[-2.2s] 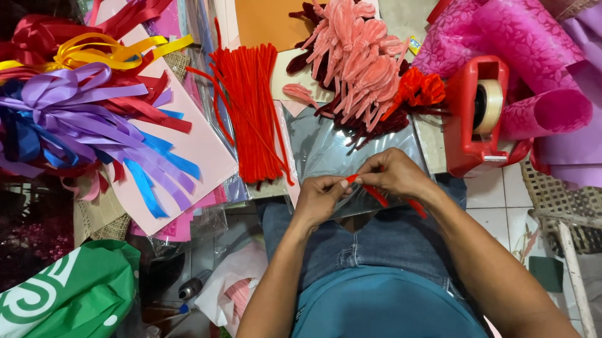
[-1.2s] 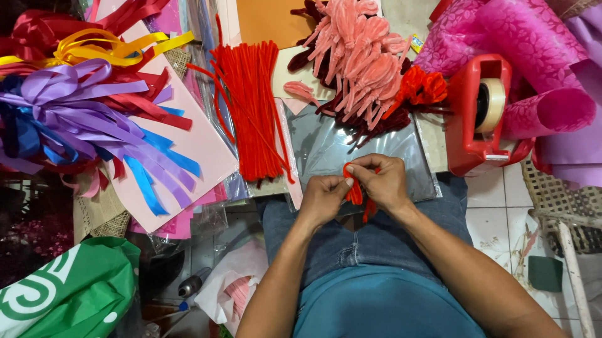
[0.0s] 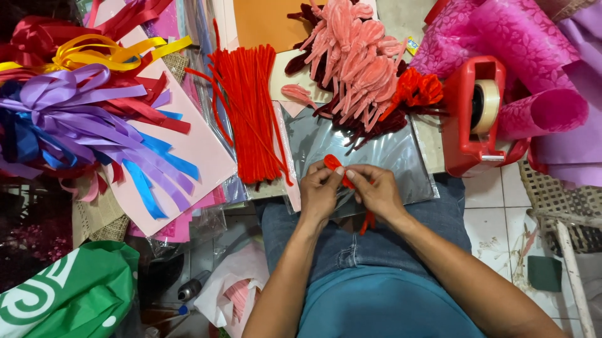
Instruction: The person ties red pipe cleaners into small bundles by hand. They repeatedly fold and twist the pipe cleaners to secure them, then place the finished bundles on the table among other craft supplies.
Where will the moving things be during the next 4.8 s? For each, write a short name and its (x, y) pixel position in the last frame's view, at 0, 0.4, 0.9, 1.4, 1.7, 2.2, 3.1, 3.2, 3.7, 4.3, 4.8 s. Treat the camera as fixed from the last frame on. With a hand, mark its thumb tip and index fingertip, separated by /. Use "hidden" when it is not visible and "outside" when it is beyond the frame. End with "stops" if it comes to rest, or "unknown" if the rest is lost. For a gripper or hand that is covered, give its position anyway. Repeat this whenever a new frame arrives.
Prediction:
folded red pipe cleaner: (339, 170) (341, 171) (346, 169) (340, 169) (340, 177) (339, 171) (331, 171) (312, 177) (351, 196) (335, 182) (340, 202)
folded red pipe cleaner: (368, 222) (368, 221) (368, 222) (370, 226) (366, 226) (365, 229) (367, 227) (374, 217) (371, 188) (351, 175) (360, 188)
left hand: (342, 169)/(343, 176) (344, 166)/(345, 176) (356, 168)/(359, 176) (339, 158)/(357, 162) (319, 153)/(336, 172) (320, 154)/(349, 163) (311, 151)/(324, 143) (298, 149)/(303, 137) (374, 190)/(372, 184) (351, 170)/(352, 172) (362, 185)/(364, 187)
right hand: (351, 172)/(348, 167) (350, 172)/(346, 185) (351, 171)/(350, 186) (346, 181)/(345, 192) (345, 179)/(348, 198) (345, 178)/(346, 199) (346, 173)/(344, 187) (366, 155)/(361, 164) (368, 135)/(365, 136) (354, 177)/(355, 173) (367, 152)/(363, 147)

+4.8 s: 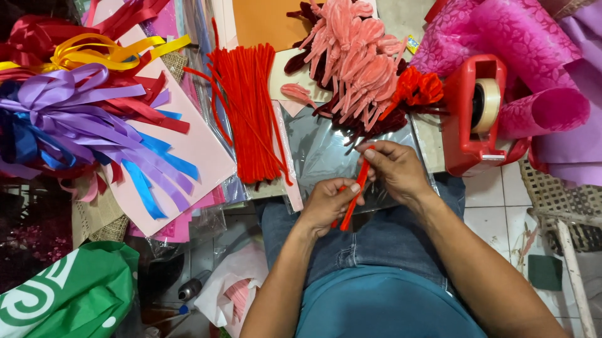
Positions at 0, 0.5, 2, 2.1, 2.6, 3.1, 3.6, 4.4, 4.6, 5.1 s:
folded red pipe cleaner: (339, 202) (345, 192) hidden (341, 189) (334, 193) (337, 191) (338, 191) (332, 178) stops
folded red pipe cleaner: (358, 188) (360, 187) (350, 190) (353, 187) (352, 190) (357, 191) (354, 191) (342, 171) stops
left hand: (361, 185)/(363, 187) (365, 190)/(365, 189) (348, 193)/(350, 192) (346, 192)/(350, 192) (349, 197)/(351, 195) (353, 187)/(355, 194) (359, 184)/(358, 196) (347, 172)/(348, 179) (350, 169)/(352, 175) (349, 165)/(351, 174)
right hand: (366, 151)/(361, 146) (365, 154)/(365, 147) (365, 187)/(365, 191) (361, 188)/(363, 190) (361, 190)/(360, 192) (357, 172)/(354, 170) (353, 172)/(350, 167) (351, 173)/(354, 169) (350, 174)/(350, 174) (346, 181)/(350, 175)

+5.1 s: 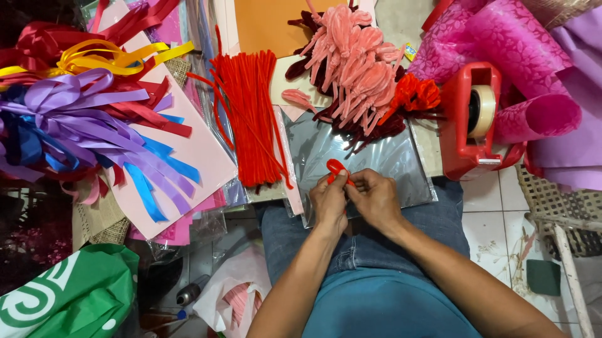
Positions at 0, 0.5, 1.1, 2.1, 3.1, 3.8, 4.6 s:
folded red pipe cleaner: (331, 179) (328, 174) (321, 177) (314, 178) hidden (315, 187) (318, 190)
folded red pipe cleaner: (340, 172) (347, 168) (341, 176) (339, 186) hidden (334, 203) (337, 173)
left hand: (349, 169)/(351, 178) (338, 157)/(347, 181) (332, 162)/(346, 160) (324, 163)/(339, 173) (257, 143)/(252, 149) (330, 178)/(341, 170) (337, 183)/(340, 175)
right hand: (345, 185)/(349, 179) (353, 182)/(354, 184) (351, 188)/(352, 187) (346, 195)/(348, 193) (344, 198)/(339, 188) (343, 184)/(340, 167) (348, 183)/(348, 177)

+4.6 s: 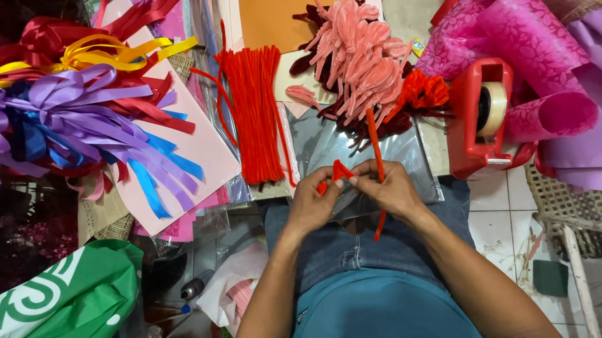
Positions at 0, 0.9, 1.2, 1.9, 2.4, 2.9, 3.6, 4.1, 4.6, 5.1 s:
folded red pipe cleaner: (322, 188) (326, 198) (331, 200) (320, 180) (326, 182) (329, 185) stops
folded red pipe cleaner: (341, 171) (363, 199) (368, 203) (347, 161) (346, 169) (351, 183) (351, 188) (354, 192) stops
long red pipe cleaner: (379, 169) (375, 166) (374, 172) (347, 168) (338, 164) (336, 168) (339, 172) (342, 174) (343, 174) (355, 172)
left hand: (341, 181)/(345, 173) (350, 199)/(353, 196) (356, 200)/(355, 202) (339, 163)/(340, 164) (347, 175)/(346, 173) (345, 178)/(348, 189) (344, 186)/(344, 201) (351, 183)/(353, 187) (348, 187)/(351, 190) (322, 155)/(338, 148)
right hand: (352, 181)/(352, 175) (355, 183)/(357, 183) (353, 188)/(354, 187) (346, 186)/(341, 185) (357, 171)/(353, 171) (352, 170)/(352, 167) (350, 172)/(344, 164) (356, 170)/(348, 171) (350, 177)/(344, 171) (363, 172)/(357, 173)

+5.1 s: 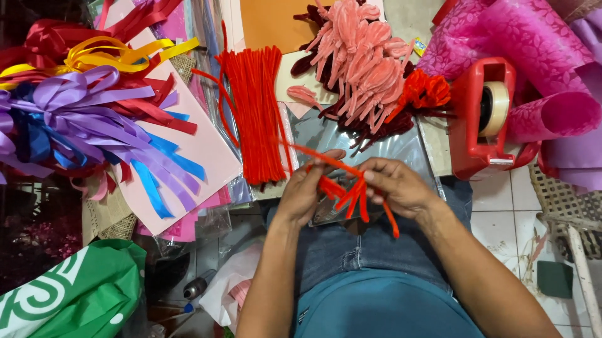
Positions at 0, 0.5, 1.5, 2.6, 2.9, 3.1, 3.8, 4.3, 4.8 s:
folded red pipe cleaner: (331, 188) (333, 163) (341, 176) (325, 166) (308, 145) (340, 155) (350, 171) (351, 181) (358, 193)
folded red pipe cleaner: (357, 195) (346, 198) (365, 186) (355, 192) (367, 184) (347, 196) (353, 187) (354, 191) (359, 196)
long red pipe cleaner: (356, 173) (344, 178) (368, 155) (355, 170) (367, 164) (345, 176) (346, 161) (345, 168) (349, 176)
left hand: (323, 156)/(339, 149) (342, 168)/(342, 176) (341, 173)/(345, 164) (326, 162)/(327, 161) (302, 149)/(302, 142) (340, 156)/(340, 149) (345, 170)/(349, 163) (343, 179)/(352, 173) (357, 183)/(355, 177)
right hand: (364, 173)/(358, 174) (354, 180)/(351, 179) (378, 162)/(371, 162) (367, 173)/(362, 172) (377, 166)/(375, 164) (352, 178)/(350, 176) (360, 165)/(357, 163) (360, 169)/(352, 162) (361, 177)/(355, 172)

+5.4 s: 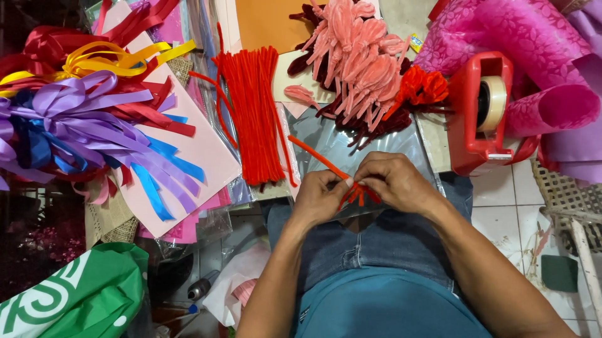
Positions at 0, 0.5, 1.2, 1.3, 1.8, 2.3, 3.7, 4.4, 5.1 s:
folded red pipe cleaner: (358, 192) (358, 195) (360, 199) (360, 198) (352, 204) (338, 186) (370, 221) (358, 223) (379, 200)
folded red pipe cleaner: (360, 194) (360, 197) (362, 201) (362, 200) (354, 206) (340, 188) (372, 224) (358, 225) (379, 202)
long red pipe cleaner: (345, 177) (347, 175) (351, 177) (350, 178) (345, 180) (331, 165) (365, 170) (373, 173) (391, 164)
left hand: (352, 183)/(353, 189) (355, 178)/(355, 182) (355, 179)/(355, 184) (359, 179)/(357, 182) (350, 179)/(348, 180) (324, 166)/(324, 167) (367, 195)/(360, 211) (367, 204)/(365, 222) (376, 210)/(373, 226)
right hand: (361, 180)/(357, 182) (359, 182)/(353, 171) (360, 181)/(357, 170) (362, 181)/(356, 163) (359, 185)/(360, 152) (389, 153)/(394, 136) (364, 135)/(347, 142) (378, 133)/(374, 144) (403, 122)/(399, 139)

